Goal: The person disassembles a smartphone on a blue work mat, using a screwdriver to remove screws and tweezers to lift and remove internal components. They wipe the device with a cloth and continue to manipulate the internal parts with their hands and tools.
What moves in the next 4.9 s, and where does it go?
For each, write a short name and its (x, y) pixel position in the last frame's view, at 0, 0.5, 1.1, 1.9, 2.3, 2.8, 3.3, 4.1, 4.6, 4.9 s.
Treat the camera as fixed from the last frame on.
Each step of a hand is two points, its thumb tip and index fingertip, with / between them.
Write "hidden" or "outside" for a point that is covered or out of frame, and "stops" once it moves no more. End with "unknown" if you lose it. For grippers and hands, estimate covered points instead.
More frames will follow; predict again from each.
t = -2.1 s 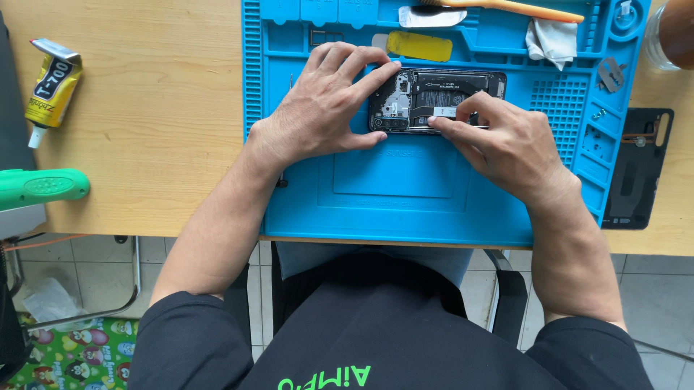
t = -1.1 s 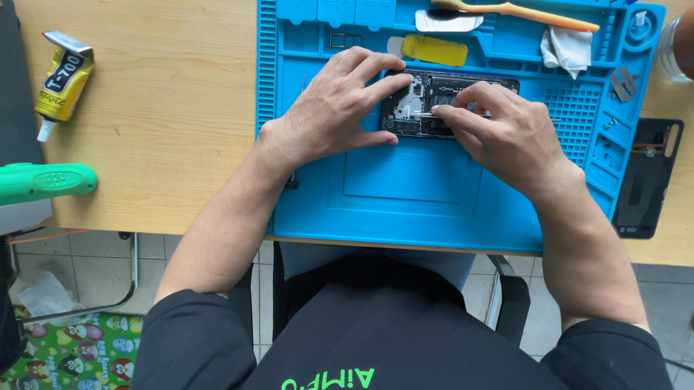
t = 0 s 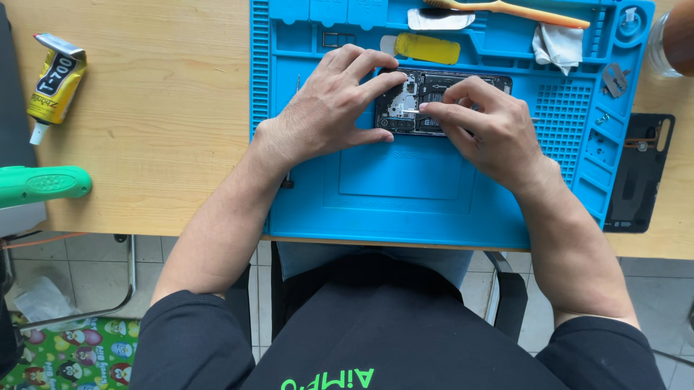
metal tweezers: (461, 114) (492, 113) (538, 111) (642, 213) (516, 217) (530, 225) (576, 253) (566, 236) (566, 233) (552, 224)
white cleaning cloth: (557, 47) (557, 47) (557, 47) (557, 47) (557, 47) (557, 47) (557, 47) (591, 53) (579, 106) (541, 128)
left hand: (390, 139)/(404, 75) (412, 128)/(427, 91) (421, 95)/(418, 87) (629, 135)/(659, 127) (532, 207)/(536, 178) (510, 161)/(509, 150) (594, 91)/(631, 88) (575, 56)/(583, 53) (559, 110)/(569, 96) (553, 106)/(548, 107)
right hand: (440, 116)/(426, 104) (473, 105)/(474, 89) (526, 115)/(524, 88) (660, 196)/(651, 185) (531, 206)/(520, 192) (555, 212)/(542, 200) (596, 240)/(586, 234) (581, 220)/(572, 217) (575, 224)/(568, 221) (566, 211)/(559, 208)

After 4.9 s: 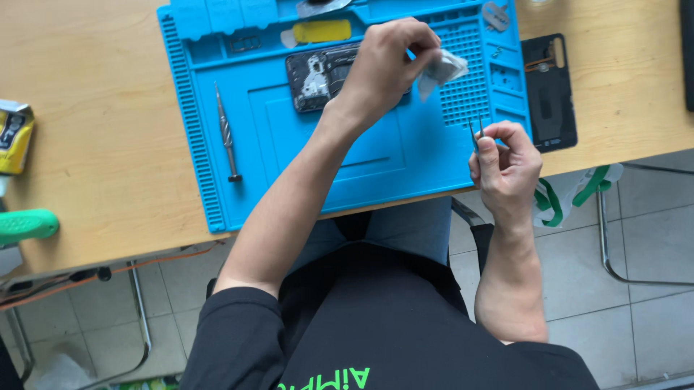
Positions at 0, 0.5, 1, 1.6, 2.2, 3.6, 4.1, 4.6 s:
opened black smartphone: (336, 76) (336, 76) (336, 76) (336, 76) (336, 76) (336, 76) (358, 96) (358, 107)
metal tweezers: (479, 155) (506, 150) (504, 149) (501, 152) (442, 200) (475, 157) (435, 177) (384, 199)
white cleaning cloth: (441, 71) (453, 93) (453, 93) (459, 90) (452, 169) (210, 78) (215, 82) (215, 82)
black motherboard cover plate: (308, 81) (308, 81) (308, 81) (308, 81) (308, 81) (308, 81) (323, 121) (315, 129)
left hand: (443, 49)/(440, 51) (437, 59)/(445, 50) (457, 59)/(456, 59) (440, 93)/(447, 83) (439, 174)/(445, 164) (242, 90)/(209, 51) (341, 147)/(316, 86) (343, 175)/(318, 126)
right hand: (484, 138)/(482, 140) (521, 128)/(512, 131) (518, 132)/(509, 130) (516, 133)/(506, 134) (448, 187)/(439, 184) (484, 152)/(480, 133) (418, 169)/(419, 142) (368, 191)/(365, 178)

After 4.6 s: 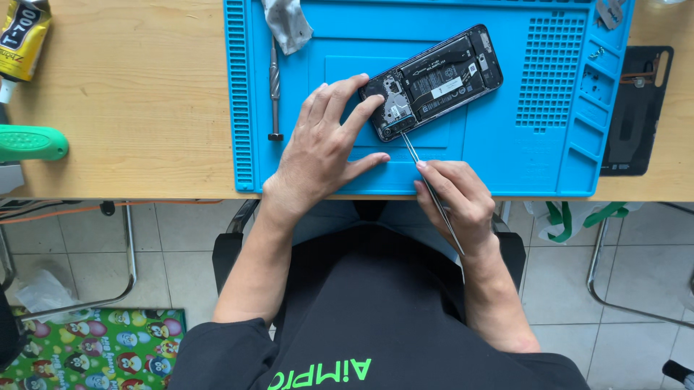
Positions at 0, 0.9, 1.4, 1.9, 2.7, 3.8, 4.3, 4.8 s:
opened black smartphone: (432, 83) (431, 81) (431, 81) (431, 81) (430, 80) (459, 81) stops
metal tweezers: (433, 193) (439, 194) (432, 193) (434, 190) (425, 195) (520, 191) (569, 191) (561, 197)
left hand: (390, 156)/(379, 96) (387, 148)/(388, 137) (368, 126)/(371, 122) (369, 128)/(372, 126) (371, 129)/(373, 128) (420, 126)/(410, 125) (594, 44)/(617, 44) (468, 102)/(479, 44)
right hand: (416, 180)/(418, 165) (417, 184)/(417, 168) (412, 180)/(411, 168) (411, 177)/(410, 167) (404, 180)/(402, 170) (500, 168)/(496, 152) (575, 182)/(581, 166) (564, 178)/(564, 167)

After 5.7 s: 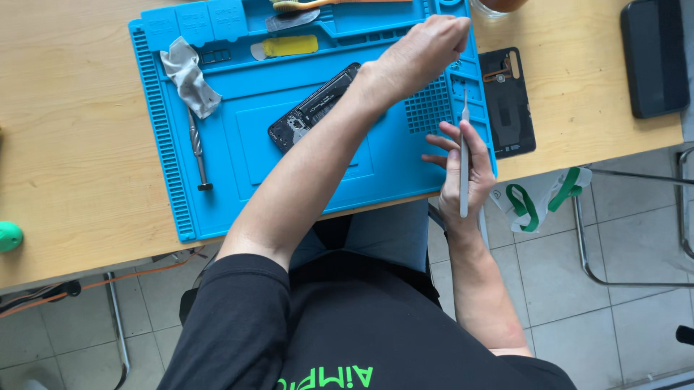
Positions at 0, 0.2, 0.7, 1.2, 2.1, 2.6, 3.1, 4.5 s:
opened black smartphone: (320, 110) (320, 110) (320, 110) (320, 110) (314, 154) (314, 155) (304, 155) (314, 154)
metal tweezers: (464, 154) (462, 157) (464, 155) (457, 159) (380, 193) (349, 146) (332, 146) (508, 87)
black motherboard cover plate: (288, 132) (288, 132) (288, 132) (288, 132) (268, 145) (246, 148) stops
left hand: (455, 50)/(461, 50) (458, 52)/(459, 43) (459, 49)/(468, 29) (432, 62)/(445, 35) (269, 161)/(269, 158) (276, 158)/(275, 156) (269, 158)/(273, 155) (280, 154)/(277, 143)
right hand: (455, 150)/(463, 122) (451, 152)/(457, 124) (454, 161)/(460, 120) (459, 163)/(454, 127) (389, 200)/(369, 172) (361, 150)/(348, 140) (334, 149)/(318, 143) (515, 94)/(509, 78)

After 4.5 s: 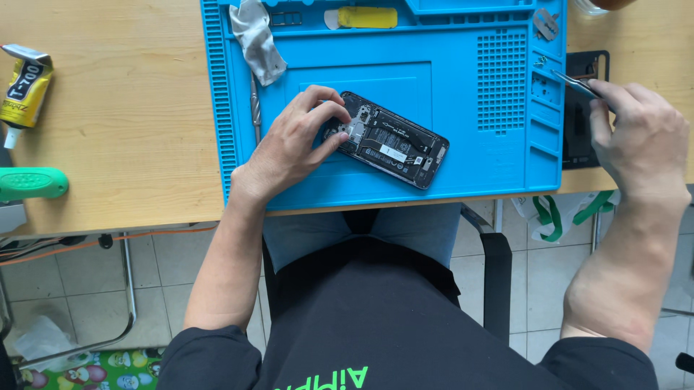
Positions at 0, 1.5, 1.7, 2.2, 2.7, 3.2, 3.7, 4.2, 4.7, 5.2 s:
opened black smartphone: (388, 140) (374, 128) (374, 128) (378, 127) (396, 140) (396, 141) (395, 140) (394, 139) (381, 141) (381, 145)
metal tweezers: (594, 93) (413, 41) stops
black motherboard cover plate: (351, 122) (351, 122) (351, 122) (351, 122) (356, 156) (354, 160) (356, 161) (336, 159) (319, 172) (310, 181)
left hand: (349, 134)/(347, 122) (273, 128)/(237, 93) (254, 138)/(230, 98) (320, 152)/(340, 116) (354, 198)/(366, 137) (331, 174)/(374, 140) (332, 176)/(387, 133) (325, 188)/(349, 140) (346, 194)/(322, 156) (341, 205)/(308, 168)
right hand: (598, 101)/(595, 82) outside outside (441, 22)/(432, 19) (448, 13)/(439, 11) (451, 11)/(441, 8) (449, 10)/(442, 6) (450, 9)/(439, 4) (398, 73)/(391, 62) (356, 119)/(360, 98)

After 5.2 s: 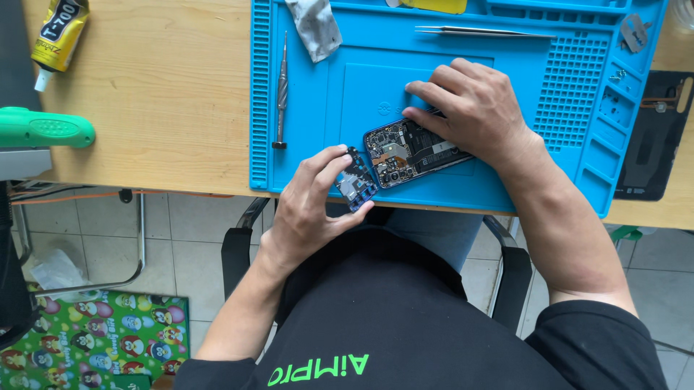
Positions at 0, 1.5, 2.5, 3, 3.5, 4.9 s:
black motherboard cover plate: (355, 181) (353, 212) (206, 237) (136, 240) (220, 245) (334, 250)
green bottle with needle nozzle: (38, 129) (38, 129) (38, 129) (56, 104) (406, 125) (456, 248)
left hand: (372, 201)/(347, 159) (381, 248)/(349, 166) (250, 253)/(189, 202) (146, 247)/(100, 215) (209, 217)/(235, 191) (334, 220)/(365, 212)
right hand: (402, 110)/(411, 88) (370, 201)/(358, 156) (18, 143)/outside outside/(2, 118) (371, 161)/(357, 90) (421, 275)/(430, 229)

